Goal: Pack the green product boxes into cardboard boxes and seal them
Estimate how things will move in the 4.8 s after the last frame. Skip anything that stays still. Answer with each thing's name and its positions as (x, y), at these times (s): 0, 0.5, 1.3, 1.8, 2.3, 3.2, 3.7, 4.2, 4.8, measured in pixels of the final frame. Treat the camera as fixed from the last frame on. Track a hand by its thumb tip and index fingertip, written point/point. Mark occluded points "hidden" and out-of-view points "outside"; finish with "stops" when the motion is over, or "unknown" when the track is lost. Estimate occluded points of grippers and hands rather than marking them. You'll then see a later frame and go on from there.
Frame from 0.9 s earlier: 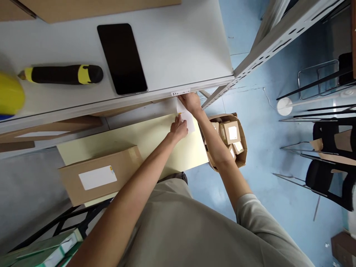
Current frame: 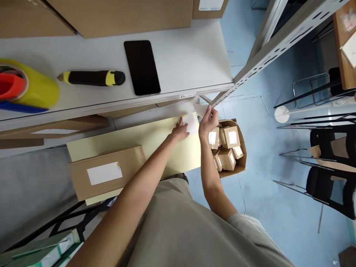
white adhesive label: (200, 110) (146, 156) (38, 214) outside outside outside outside outside outside
left hand: (189, 135)/(187, 125) (140, 163)/(147, 160) (1, 236)/(48, 219) outside outside outside outside outside outside
right hand: (211, 108)/(206, 104) (148, 172)/(148, 164) (33, 237)/(32, 211) outside outside outside outside outside outside

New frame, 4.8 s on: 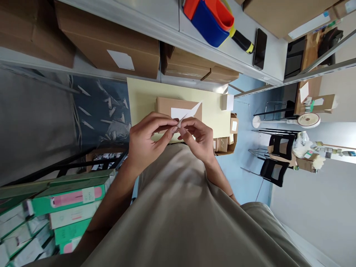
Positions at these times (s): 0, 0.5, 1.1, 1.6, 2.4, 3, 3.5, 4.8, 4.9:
white adhesive label: (188, 115) (178, 122) (29, 130) (90, 115) (186, 128) (191, 124) (180, 115) stops
left hand: (179, 129)/(177, 126) (172, 122)/(165, 126) (7, 146)/(15, 155) (102, 131)/(104, 129) (174, 131)/(170, 128) (180, 124)/(175, 126) (169, 114)/(168, 116) stops
right hand: (177, 128)/(175, 128) (173, 131)/(172, 132) (137, 106)/(144, 113) (111, 104)/(121, 114) (199, 131)/(197, 125) (205, 123)/(202, 125) (192, 115)/(191, 116) stops

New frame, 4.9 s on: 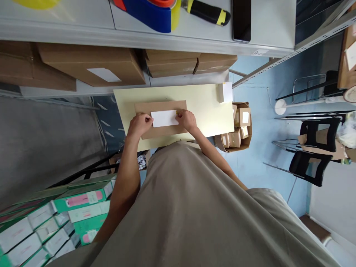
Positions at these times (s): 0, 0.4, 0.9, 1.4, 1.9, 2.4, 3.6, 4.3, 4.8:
white adhesive label: (165, 118) (164, 119) (164, 119) (170, 119) (171, 119) (168, 119) (170, 110) (252, 129) (255, 138)
sealed brown cardboard box: (162, 119) (162, 119) (162, 119) (162, 119) (162, 119) (162, 119) (173, 115) (249, 134) (250, 138)
left hand: (152, 119)/(152, 121) (151, 120)/(152, 121) (152, 120)/(153, 121) (152, 120)/(153, 122) (148, 119)/(150, 123) (150, 123)/(150, 125) (163, 128)/(163, 123) (265, 131)/(261, 125) (257, 138)/(254, 136)
right hand: (179, 117)/(178, 119) (172, 126)/(174, 114) (157, 129)/(163, 111) (145, 131)/(152, 113) (140, 135)/(147, 117) (161, 130)/(171, 115) (204, 123)/(202, 117) (283, 145)/(272, 145) (264, 148)/(257, 150)

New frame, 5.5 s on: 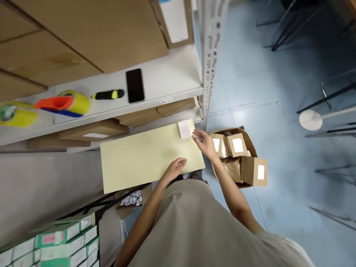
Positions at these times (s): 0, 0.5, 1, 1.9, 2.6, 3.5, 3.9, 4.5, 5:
green product box: hidden hidden hidden hidden outside outside outside outside (88, 197)
left hand: (188, 161)/(187, 162) (151, 157)/(158, 157) (127, 158)/(140, 156) (120, 172)/(134, 168) (78, 217)/(90, 214) outside outside outside (66, 208)/(62, 203)
right hand: (192, 135)/(192, 131) (122, 89)/(141, 72) (131, 91)/(145, 75) (129, 78)/(128, 61) (102, 183)/(102, 175) outside outside outside/(37, 255) (103, 203)/(122, 180)

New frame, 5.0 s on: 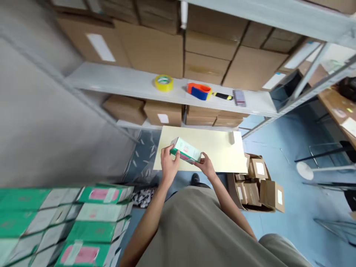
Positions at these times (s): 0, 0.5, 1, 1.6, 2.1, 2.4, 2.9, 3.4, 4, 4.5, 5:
green product box: (186, 151) (215, 140) (212, 134) (208, 133) (216, 134) (216, 137) (218, 139) (212, 140) (214, 141) (213, 142) (208, 143)
left hand: (178, 151)/(175, 146) (211, 135)/(212, 131) (212, 132)/(204, 129) (214, 141)/(205, 141) (212, 146)/(201, 141) (217, 150)/(208, 146) (216, 153)/(206, 148) (216, 154)/(205, 149) (216, 154)/(208, 152) (213, 154)/(206, 153) (215, 156)/(201, 151)
right hand: (191, 161)/(198, 152) (216, 154)/(220, 148) (216, 144)/(212, 145) (215, 144)/(211, 146) (222, 141)/(214, 138) (223, 145)/(215, 143) (217, 147)/(213, 146) (216, 146)/(213, 139) (219, 144)/(212, 138) (216, 145)/(214, 136) (211, 147)/(214, 135)

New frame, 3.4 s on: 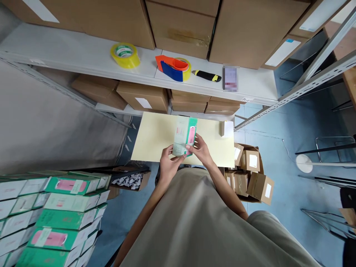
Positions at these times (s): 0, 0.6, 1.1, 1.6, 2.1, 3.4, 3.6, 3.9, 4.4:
green product box: (185, 136) (187, 138) (185, 139) (180, 139) (187, 140) (176, 150) (178, 148) (188, 138) (186, 137)
left hand: (186, 154)/(176, 146) (185, 155)/(181, 150) (181, 154)/(178, 151) (185, 156)/(171, 149) (182, 156)/(178, 151) (170, 131)/(178, 133) (171, 133)/(178, 136) (176, 148)/(174, 145) (183, 133)/(177, 125)
right hand: (185, 146)/(188, 134) (189, 143)/(187, 134) (187, 143)/(192, 130) (181, 146)/(192, 129) (190, 144)/(191, 133) (176, 170)/(173, 166) (178, 166)/(178, 158) (194, 136)/(199, 128) (197, 130)/(190, 141)

